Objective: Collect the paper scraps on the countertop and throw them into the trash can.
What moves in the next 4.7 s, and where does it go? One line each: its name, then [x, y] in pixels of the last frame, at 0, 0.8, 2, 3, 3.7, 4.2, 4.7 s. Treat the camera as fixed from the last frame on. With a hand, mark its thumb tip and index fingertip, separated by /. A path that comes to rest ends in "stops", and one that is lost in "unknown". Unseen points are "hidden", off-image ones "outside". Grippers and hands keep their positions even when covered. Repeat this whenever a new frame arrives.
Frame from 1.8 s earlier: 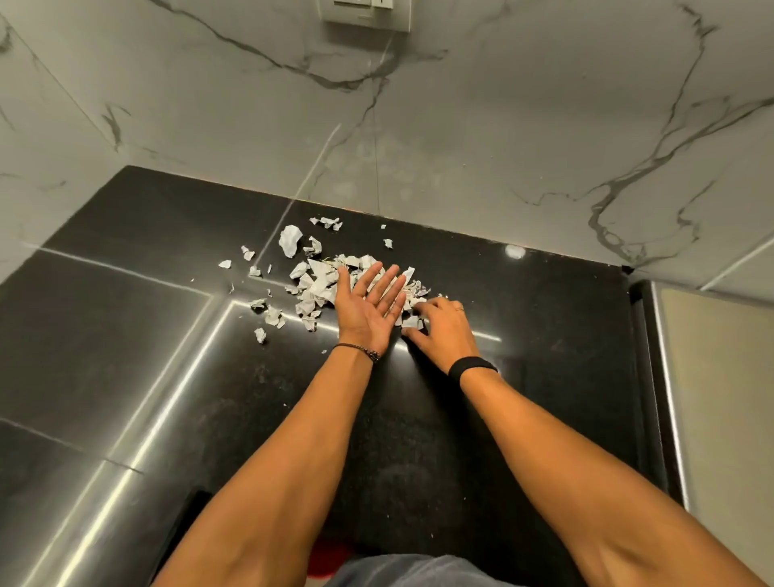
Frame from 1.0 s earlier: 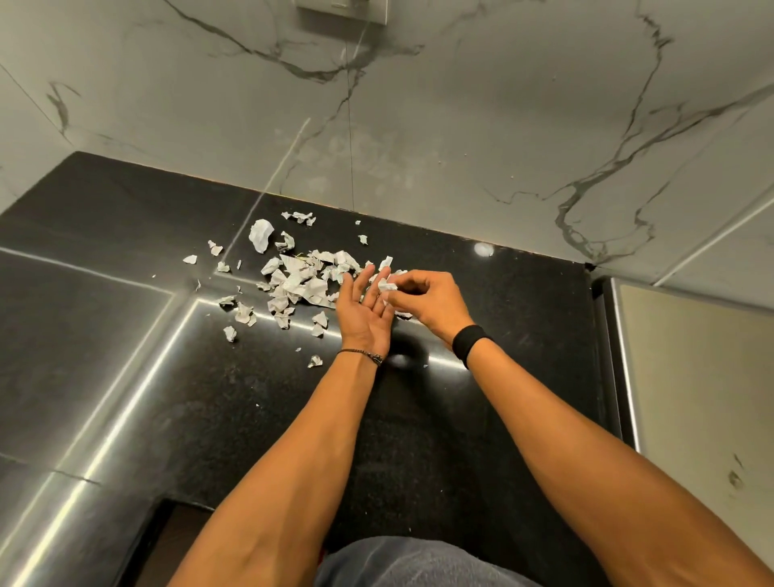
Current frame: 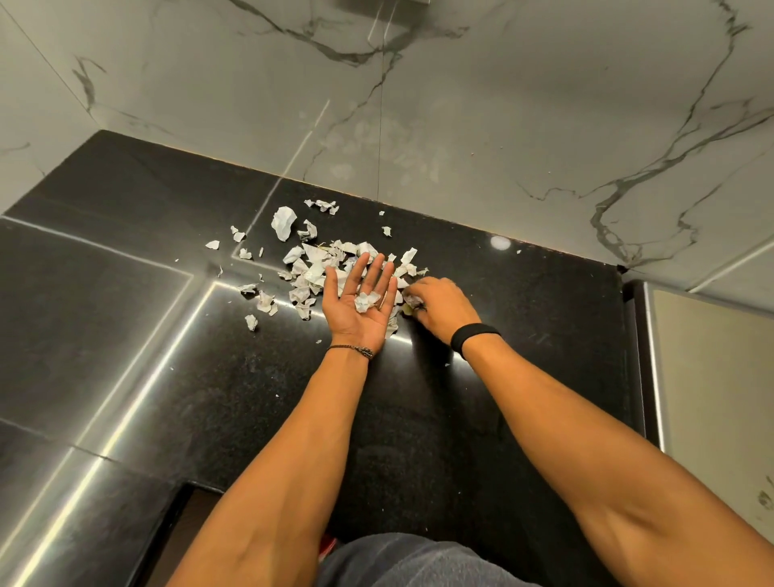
handful of white paper scraps: [366, 301] [378, 295] [365, 289] [320, 309] [315, 320] [327, 312] [344, 312]
left hand: [339, 264]/[375, 262] [359, 265]/[392, 253] [336, 274]/[363, 260] [290, 294]/[318, 276] [280, 304]/[313, 288] [300, 296]/[329, 277] [316, 297]/[344, 277]
right hand: [417, 310]/[405, 291] [374, 284]/[376, 269] [408, 315]/[404, 310] [369, 324]/[371, 301] [365, 324]/[363, 311] [310, 342]/[313, 296] [374, 286]/[361, 289]

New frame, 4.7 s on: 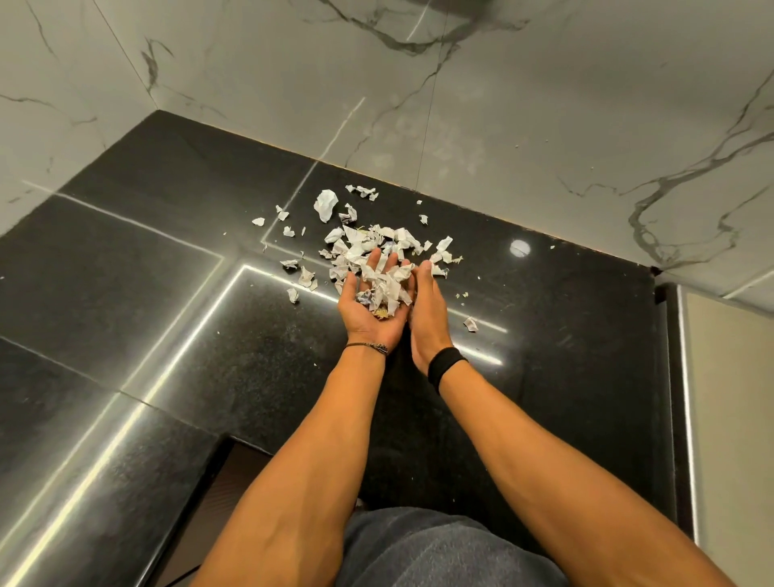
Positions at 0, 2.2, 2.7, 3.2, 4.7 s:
handful of white paper scraps: [383, 290] hidden [313, 532] [313, 532] hidden

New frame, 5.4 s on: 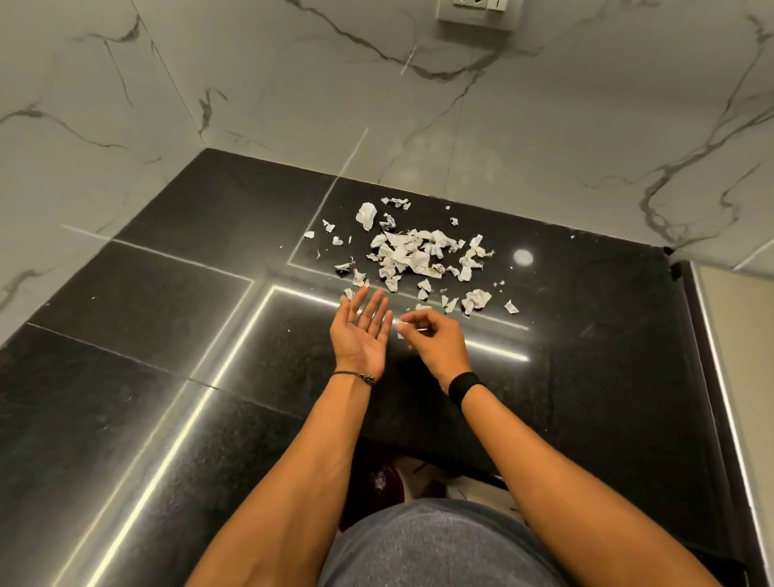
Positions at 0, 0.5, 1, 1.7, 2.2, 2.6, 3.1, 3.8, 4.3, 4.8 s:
handful of white paper scraps: [399, 326] [382, 317] [384, 318] [423, 309] [428, 309] [428, 308] [422, 305] [401, 316] [391, 320] [378, 321]
left hand: [352, 297]/[373, 293] [354, 281]/[387, 277] [355, 282]/[387, 277] [392, 280]/[425, 271] [401, 277]/[430, 272] [407, 276]/[431, 275] [404, 282]/[428, 272] [379, 288]/[405, 283] [370, 301]/[399, 290] [347, 295]/[384, 288]
right hand: [400, 327]/[403, 323] [428, 302]/[427, 286] [426, 319]/[420, 313] [421, 289]/[417, 281] [467, 295]/[462, 277] [471, 297]/[464, 283] [457, 269]/[451, 259] [444, 310]/[438, 302] [406, 288]/[399, 284] [434, 334]/[424, 318]

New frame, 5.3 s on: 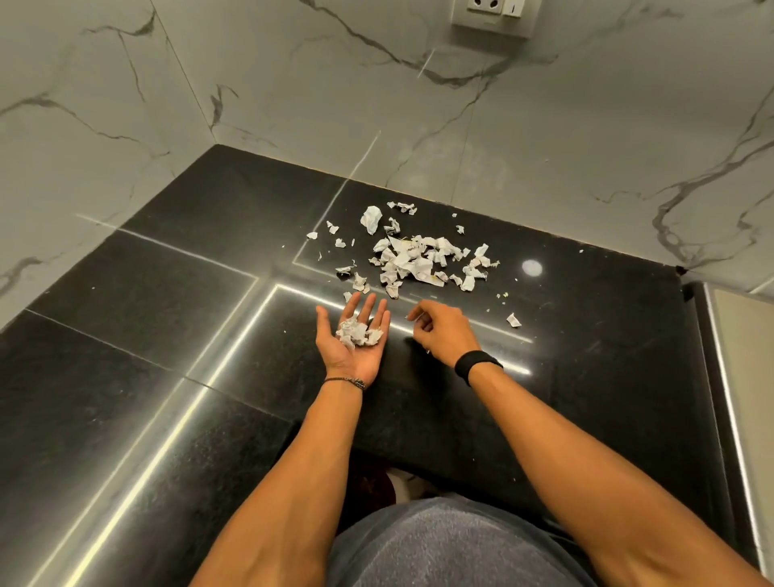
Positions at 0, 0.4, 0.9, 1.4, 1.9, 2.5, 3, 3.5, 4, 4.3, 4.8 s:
handful of white paper scraps: [357, 333] [366, 330] [382, 328] [358, 328] [298, 292] [312, 286] [315, 279] [308, 271] [301, 272] [306, 270] [314, 263]
left hand: [329, 302]/[366, 299] [336, 299]/[374, 297] [355, 295]/[389, 296] [329, 301]/[362, 295] [268, 262]/[307, 262] [285, 258]/[319, 258] [291, 254]/[322, 249] [282, 244]/[315, 242] [275, 244]/[306, 243] [279, 243]/[310, 242] [291, 238]/[318, 233]
right hand: [421, 331]/[411, 323] [426, 349]/[418, 333] [411, 313]/[409, 295] [388, 299]/[380, 288] [341, 299]/[346, 273] [349, 280]/[347, 273] [310, 286]/[303, 258] [341, 265]/[336, 246] [347, 269]/[339, 271] [329, 248]/[326, 239] [314, 240]/[302, 232]

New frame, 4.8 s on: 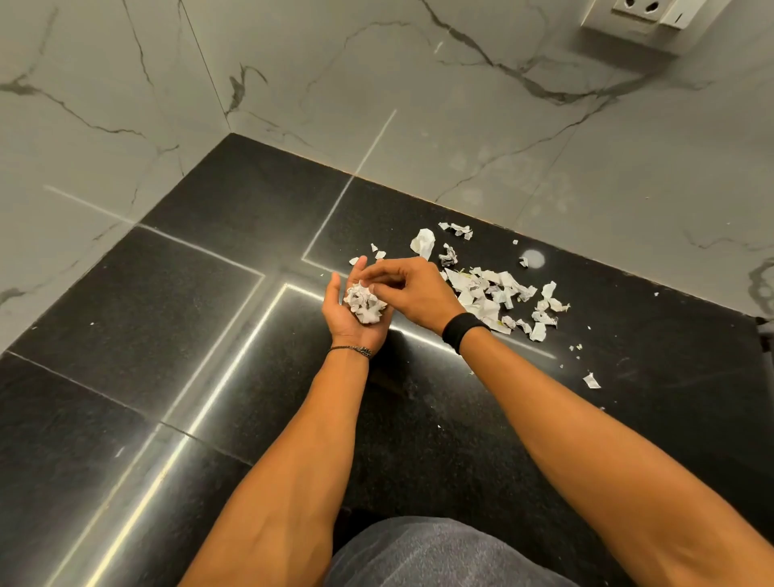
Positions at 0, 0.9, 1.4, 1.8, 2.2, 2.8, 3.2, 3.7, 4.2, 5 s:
handful of white paper scraps: [364, 303] [343, 294] [348, 302] [361, 302] [359, 302] [313, 296] [327, 307] [322, 313] [353, 310] [373, 335]
left hand: [340, 273]/[367, 264] [315, 266]/[346, 258] [321, 271]/[351, 264] [331, 269]/[366, 264] [330, 272]/[367, 263] [282, 268]/[315, 258] [295, 276]/[329, 267] [292, 281]/[324, 271] [322, 275]/[355, 265] [345, 296]/[379, 274]
right hand: [377, 288]/[362, 276] [381, 272]/[373, 257] [401, 288]/[393, 287] [362, 284]/[360, 272] [363, 263]/[352, 264] [352, 281]/[349, 266] [371, 306]/[367, 304] [376, 296]/[375, 297] [365, 284]/[355, 282] [420, 271]/[384, 269]

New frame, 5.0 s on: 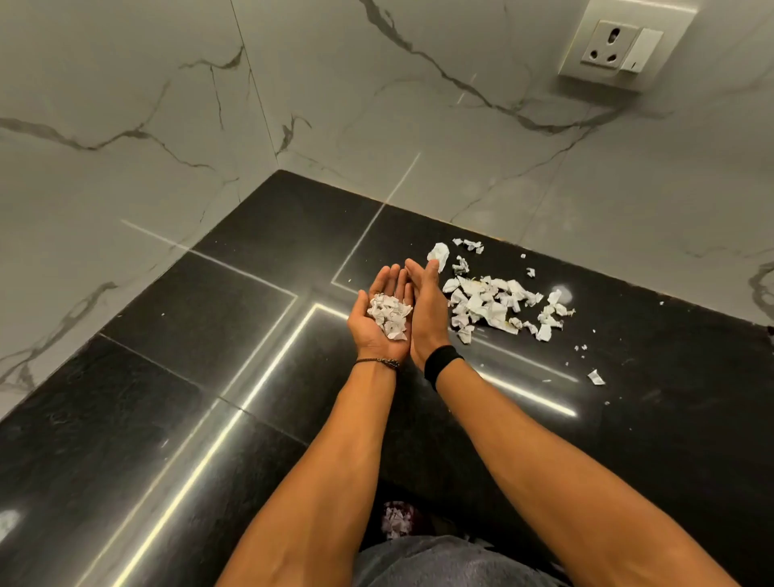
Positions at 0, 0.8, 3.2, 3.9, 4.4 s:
handful of white paper scraps: [389, 315] [422, 460] hidden outside outside
left hand: [368, 289]/[396, 270] [378, 408]/[408, 383] outside outside [603, 511]/[638, 473]
right hand: [429, 262]/[401, 265] [447, 384]/[403, 385] [426, 568]/[409, 585] outside/[529, 585] [755, 527]/[685, 489]

